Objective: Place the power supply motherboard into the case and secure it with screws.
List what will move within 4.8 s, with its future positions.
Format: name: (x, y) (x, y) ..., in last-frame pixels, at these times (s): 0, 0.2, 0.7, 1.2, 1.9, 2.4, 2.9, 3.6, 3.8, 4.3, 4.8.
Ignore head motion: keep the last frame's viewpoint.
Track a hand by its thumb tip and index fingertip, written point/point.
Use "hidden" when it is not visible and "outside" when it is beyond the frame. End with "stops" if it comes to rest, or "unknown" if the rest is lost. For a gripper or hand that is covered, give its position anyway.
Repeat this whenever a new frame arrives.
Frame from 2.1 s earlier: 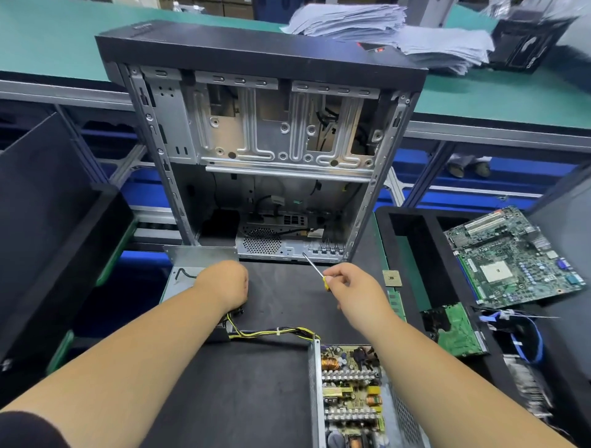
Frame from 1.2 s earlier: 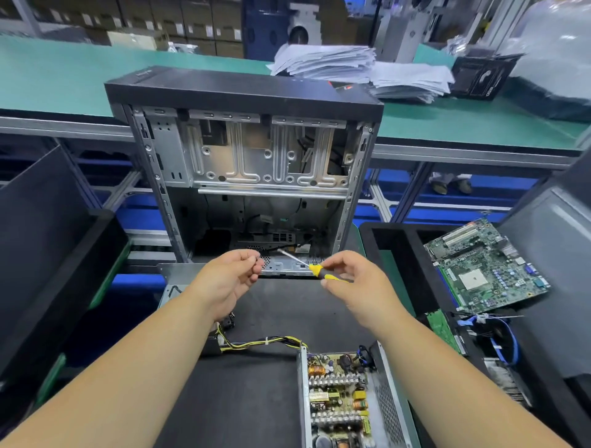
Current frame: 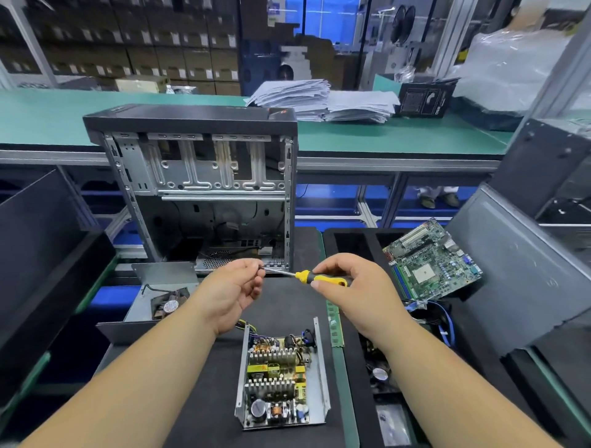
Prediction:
yellow and black screwdriver: (307, 276) (325, 281) (361, 291) (358, 307) (329, 380) (322, 397) (320, 398) (319, 395) (320, 394) (317, 393) (315, 391)
small screw: (262, 267) (278, 276) (302, 296) (304, 317) (303, 409) (298, 427) stops
left hand: (258, 264)/(264, 263) (273, 273)/(281, 277) (295, 298)/(302, 297) (289, 312)/(292, 295) (300, 382)/(290, 342) (300, 387)/(290, 339) (299, 385)/(290, 340) (299, 385)/(292, 337) (298, 385)/(291, 341) (298, 386)/(289, 343) (298, 386)/(288, 345)
right hand: (314, 283)/(315, 276) (332, 280)/(334, 279) (374, 280)/(380, 286) (373, 297)/(377, 303) (333, 371)/(340, 370) (326, 389)/(330, 388) (324, 389)/(327, 387) (322, 387)/(325, 385) (322, 386)/(325, 384) (319, 385)/(321, 382) (314, 386)/(317, 383)

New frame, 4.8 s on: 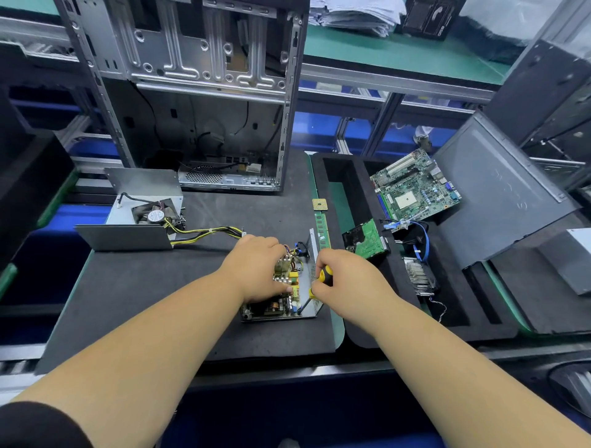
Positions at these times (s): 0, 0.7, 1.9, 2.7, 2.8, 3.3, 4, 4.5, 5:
yellow and black screwdriver: (317, 285) (310, 295) (310, 291) (311, 292) (311, 293) (311, 290) (313, 288) (312, 291) (312, 294)
right hand: (315, 281)/(319, 277) (304, 269)/(319, 270) (313, 270)/(310, 256) (305, 272)/(307, 255) (302, 271)/(310, 259) (305, 271)/(314, 265) (312, 274)/(313, 262) (312, 269)/(313, 260) (303, 273)/(311, 258)

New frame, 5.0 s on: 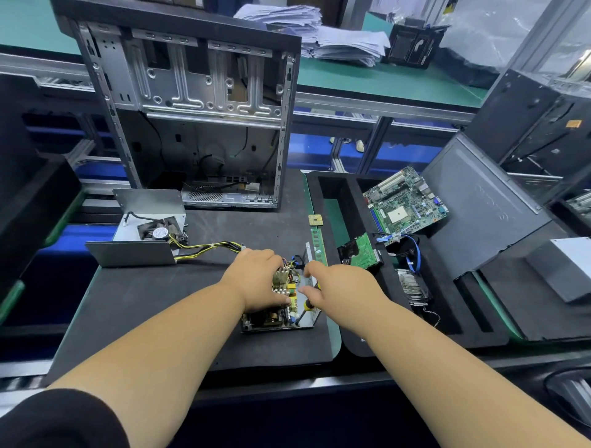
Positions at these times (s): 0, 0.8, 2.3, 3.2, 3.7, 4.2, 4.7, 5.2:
yellow and black screwdriver: (308, 302) (308, 301) (298, 285) (255, 310) (254, 308) (254, 309) (250, 310) (248, 312)
left hand: (292, 298)/(282, 264) (292, 297)/(281, 264) (211, 315)/(227, 296) (248, 330)/(240, 302) stops
right hand: (299, 282)/(307, 269) (303, 281)/(304, 274) (298, 269)/(306, 275) (253, 301)/(260, 300) (255, 300)/(261, 299) (251, 300)/(256, 299) (247, 302)/(252, 300) (249, 306)/(250, 300)

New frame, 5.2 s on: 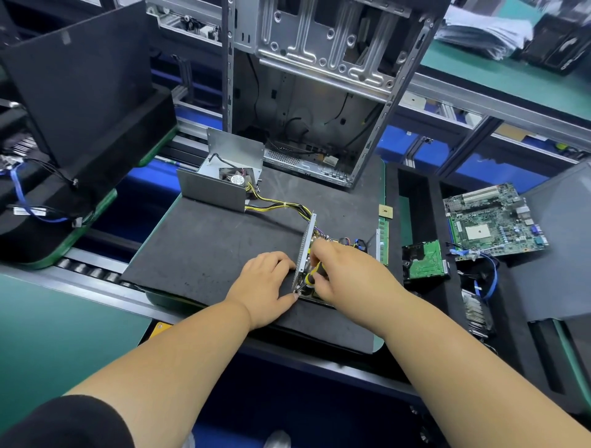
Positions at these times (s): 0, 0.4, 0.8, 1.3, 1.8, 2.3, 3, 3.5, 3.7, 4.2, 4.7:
right hand: (314, 270)/(317, 265) (307, 248)/(324, 253) (310, 254)/(316, 246) (315, 242)/(335, 251) (303, 240)/(333, 252) (319, 255)/(324, 248) (316, 263)/(319, 259) (314, 264)/(315, 259) (314, 264)/(315, 259) (312, 263)/(316, 258) (308, 256)/(316, 251)

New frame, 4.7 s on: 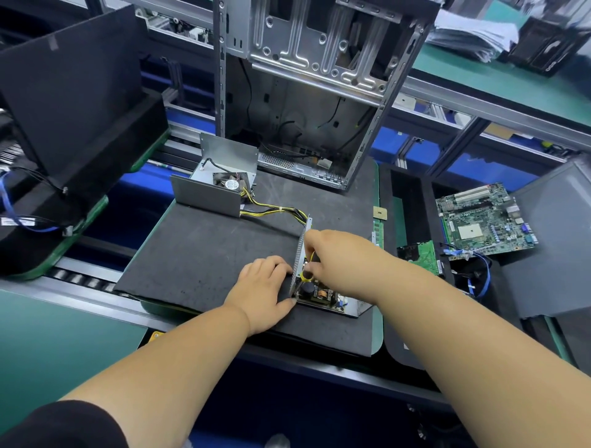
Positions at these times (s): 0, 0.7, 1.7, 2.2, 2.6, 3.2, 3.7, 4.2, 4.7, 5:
yellow and black screwdriver: (307, 272) (307, 274) (307, 273) (307, 272) (308, 273) (375, 237) (397, 218) (385, 270) (380, 276) (380, 276)
left hand: (295, 297)/(291, 271) (295, 296)/(291, 270) (295, 297)/(290, 270) (295, 298)/(289, 270) (295, 298)/(289, 271) (297, 294)/(294, 267) (294, 258)/(287, 246) (279, 237)/(282, 230) (219, 199)/(222, 195) (180, 185)/(185, 180)
right hand: (306, 261)/(313, 257) (309, 266)/(312, 256) (304, 257)/(326, 260) (302, 259)/(313, 257) (302, 255)/(316, 255) (397, 226)/(393, 233) (393, 237)/(385, 233) (380, 284)/(390, 281) (382, 239)/(390, 235) (280, 197)/(284, 191)

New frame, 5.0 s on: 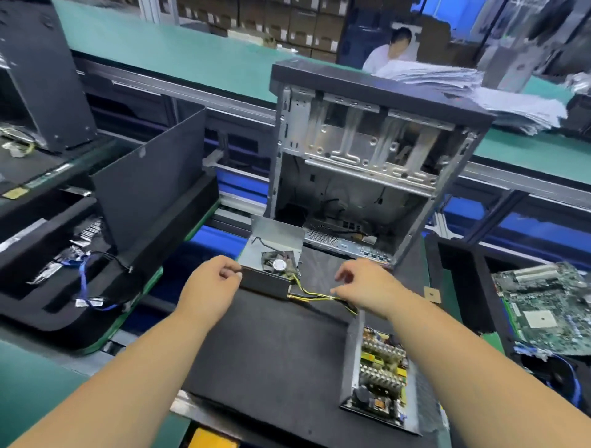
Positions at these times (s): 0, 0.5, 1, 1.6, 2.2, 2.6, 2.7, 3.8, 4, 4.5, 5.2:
power supply board in metal tray with cables: (380, 372) (380, 372) (380, 372) (383, 374) (354, 354) (355, 342) (355, 339) (369, 325) (369, 322) (371, 323) (382, 326)
left hand: (236, 275)/(241, 271) (222, 278)/(229, 275) (277, 298)/(284, 296) (358, 362)/(359, 335) (351, 302)/(363, 300) (375, 292)/(370, 268) (366, 288)/(358, 266) (360, 315)/(351, 279) (362, 315)/(357, 275) (369, 310)/(368, 280) (383, 340)/(388, 328)
right hand: (332, 289)/(335, 280) (303, 298)/(304, 294) (320, 271)/(325, 273) (369, 274)/(371, 284) (408, 266)/(401, 277) (421, 292)/(420, 300) (415, 290)/(416, 297) (430, 321)/(422, 320) (419, 315)/(411, 318) (423, 337)/(424, 341) (427, 357)/(427, 365)

